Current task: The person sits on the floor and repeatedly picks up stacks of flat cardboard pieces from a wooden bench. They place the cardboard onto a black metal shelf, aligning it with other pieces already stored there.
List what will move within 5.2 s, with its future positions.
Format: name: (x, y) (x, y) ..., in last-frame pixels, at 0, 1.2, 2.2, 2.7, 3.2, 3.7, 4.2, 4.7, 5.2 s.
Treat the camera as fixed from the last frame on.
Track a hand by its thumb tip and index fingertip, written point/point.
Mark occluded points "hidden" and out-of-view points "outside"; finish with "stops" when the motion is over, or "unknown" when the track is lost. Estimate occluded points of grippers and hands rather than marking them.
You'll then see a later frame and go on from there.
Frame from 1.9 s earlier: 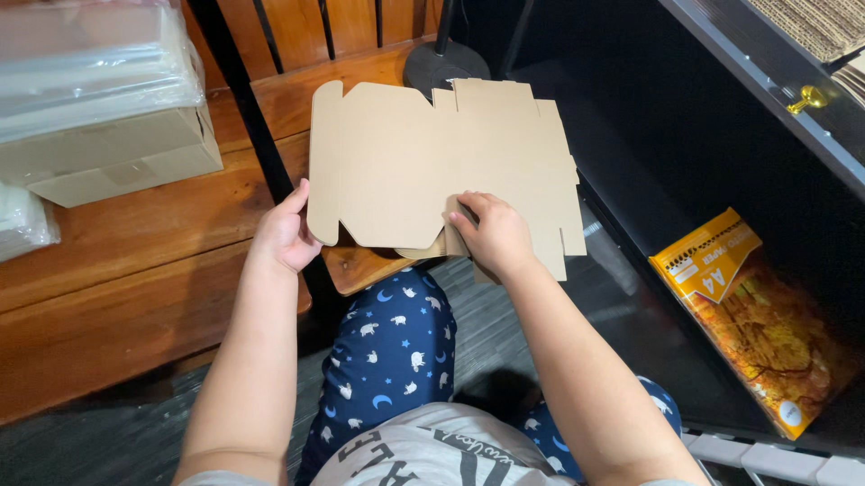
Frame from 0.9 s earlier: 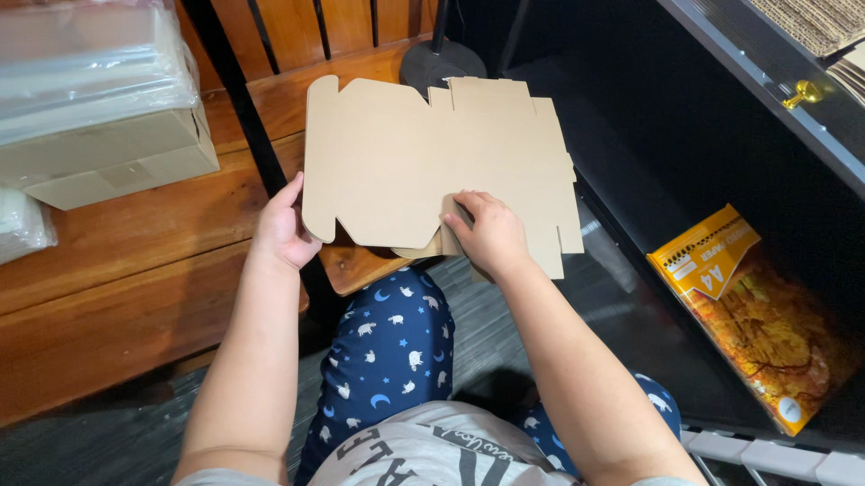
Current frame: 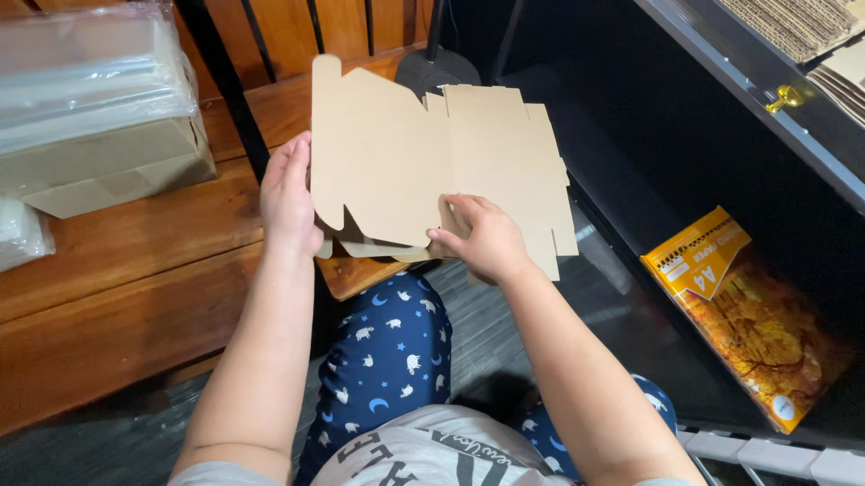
flat die-cut cardboard box blank: (443, 170) (479, 165) (490, 162) (500, 161) (524, 151) (526, 167) (517, 174) (521, 169) (540, 151)
flat die-cut cardboard box blank: hidden hidden hidden (466, 169) (450, 183) stops
left hand: (299, 144)/(307, 139) (450, 98)/(437, 80) (476, 99)/(459, 81) (357, 136)/(345, 96) (308, 198)/(295, 172) (339, 196)/(325, 176) (479, 207)/(471, 183) (484, 190)/(470, 189) (485, 182)/(479, 169)
right hand: (431, 232)/(448, 199) (462, 209)/(469, 187) (490, 162)/(488, 147) (565, 155)/(551, 160) (608, 203)/(596, 206) (596, 227)/(586, 234) (585, 239)/(577, 244) (585, 234)/(578, 238) (591, 201)/(595, 201)

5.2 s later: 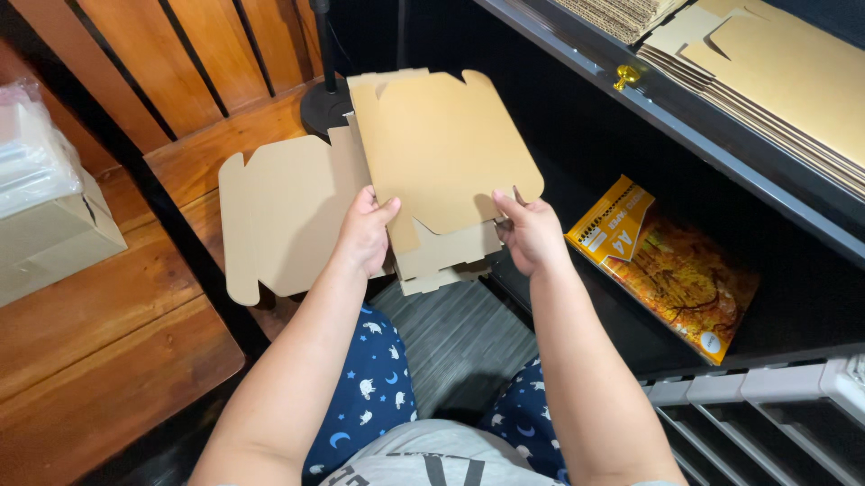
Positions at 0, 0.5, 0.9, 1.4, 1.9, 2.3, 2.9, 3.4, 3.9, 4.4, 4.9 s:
flat die-cut cardboard box blank: (441, 159) (403, 117) (398, 188) (386, 200) (390, 197) (394, 186) (681, 84) outside outside outside outside
left hand: (397, 197)/(391, 186) (376, 176)/(372, 164) (300, 175)/(314, 170) (316, 225)/(309, 205) (323, 224)/(308, 205) (308, 225)/(288, 197) (489, 143)/(457, 91) (793, 61)/(784, 18) (785, 77)/(768, 26) (741, 100)/(732, 58) (737, 101)/(733, 67)
right hand: (496, 196)/(501, 195) (493, 186)/(493, 167) (478, 220)/(461, 216) (516, 218)/(521, 214) (473, 220)/(483, 212) (496, 222)/(505, 203) (862, 213)/outside outside outside outside outside

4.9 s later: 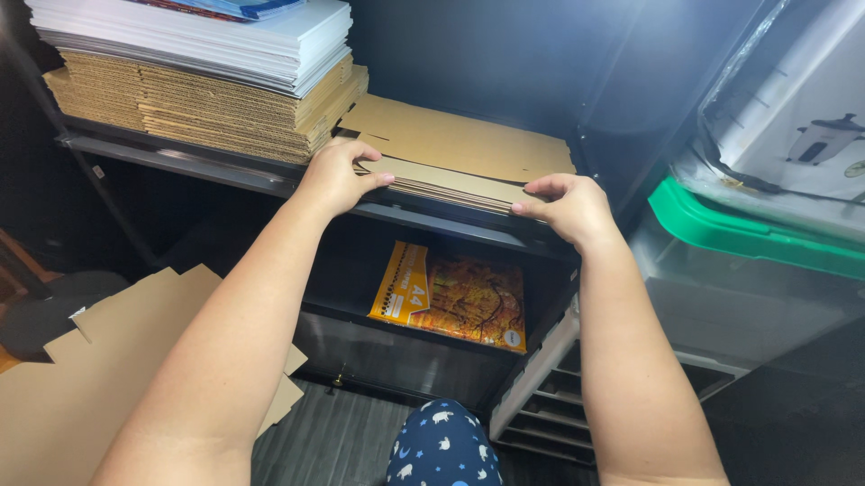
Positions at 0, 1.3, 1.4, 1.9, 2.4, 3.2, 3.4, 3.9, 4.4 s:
flat die-cut cardboard box blank: (457, 150) (459, 148) (459, 148) (457, 147) (457, 148) (262, 198) stops
flat die-cut cardboard box blank: (122, 371) (122, 371) (122, 371) (122, 371) (122, 371) (122, 371) (122, 371) (122, 371) outside
left hand: (391, 180)/(379, 158) (384, 177)/(379, 160) (384, 176)/(379, 160) (375, 171)/(377, 162) (374, 170)/(373, 157) (332, 212)/(325, 197) (273, 289)/(264, 272) outside outside
right hand: (515, 210)/(530, 190) (521, 206)/(531, 191) (521, 205)/(531, 192) (521, 205)/(531, 192) (521, 206)/(532, 192) (526, 190)/(541, 167) (432, 226)/(437, 210) (244, 392)/(246, 376) (161, 470)/(167, 415)

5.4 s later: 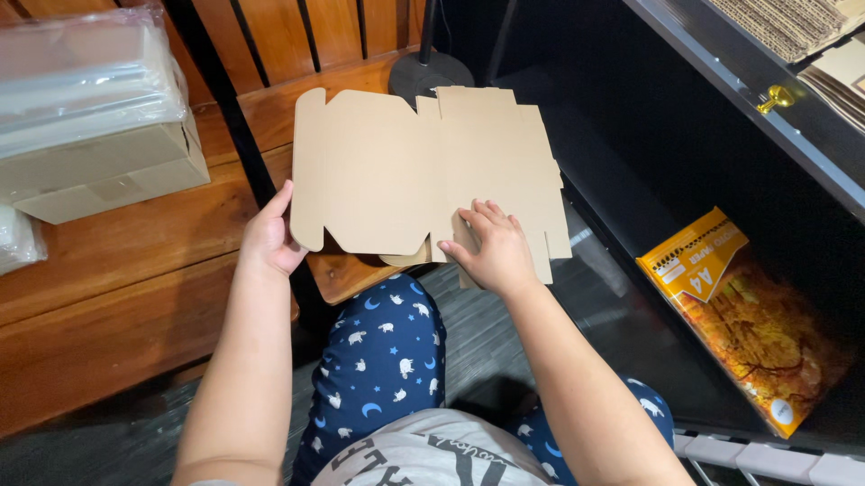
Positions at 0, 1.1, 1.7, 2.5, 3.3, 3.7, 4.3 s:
flat die-cut cardboard box blank: (430, 175) (437, 178) (461, 184) (544, 183) (556, 183) (524, 156) (532, 178)
left hand: (295, 177)/(306, 185) (289, 181)/(291, 188) (362, 130)/(376, 130) (484, 206)/(465, 181) (490, 186)/(480, 186) (515, 185)/(489, 180) (397, 174)/(369, 164)
right hand: (441, 244)/(460, 212) (442, 243)/(461, 213) (445, 249)/(462, 216) (627, 234)/(600, 232) (601, 234)/(595, 240) (600, 226)/(581, 233) (550, 237)/(569, 231)

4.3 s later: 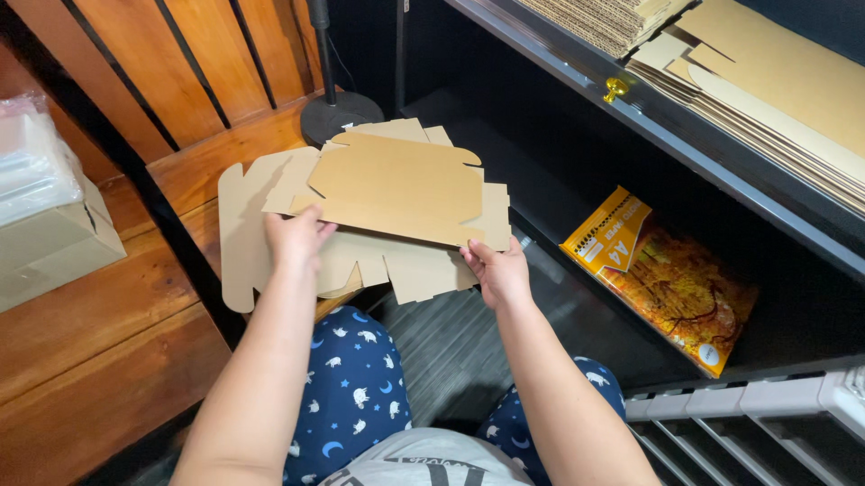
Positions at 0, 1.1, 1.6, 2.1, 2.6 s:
flat die-cut cardboard box blank: (395, 189) (465, 143) (780, 82) outside (864, 89)
left hand: (316, 208)/(288, 204) (314, 198)/(281, 170) (536, 102)/(495, 40) (731, 11)/outside (702, 71)/(701, 34)
right hand: (470, 240)/(487, 231) (609, 231)/(624, 199) outside outside outside

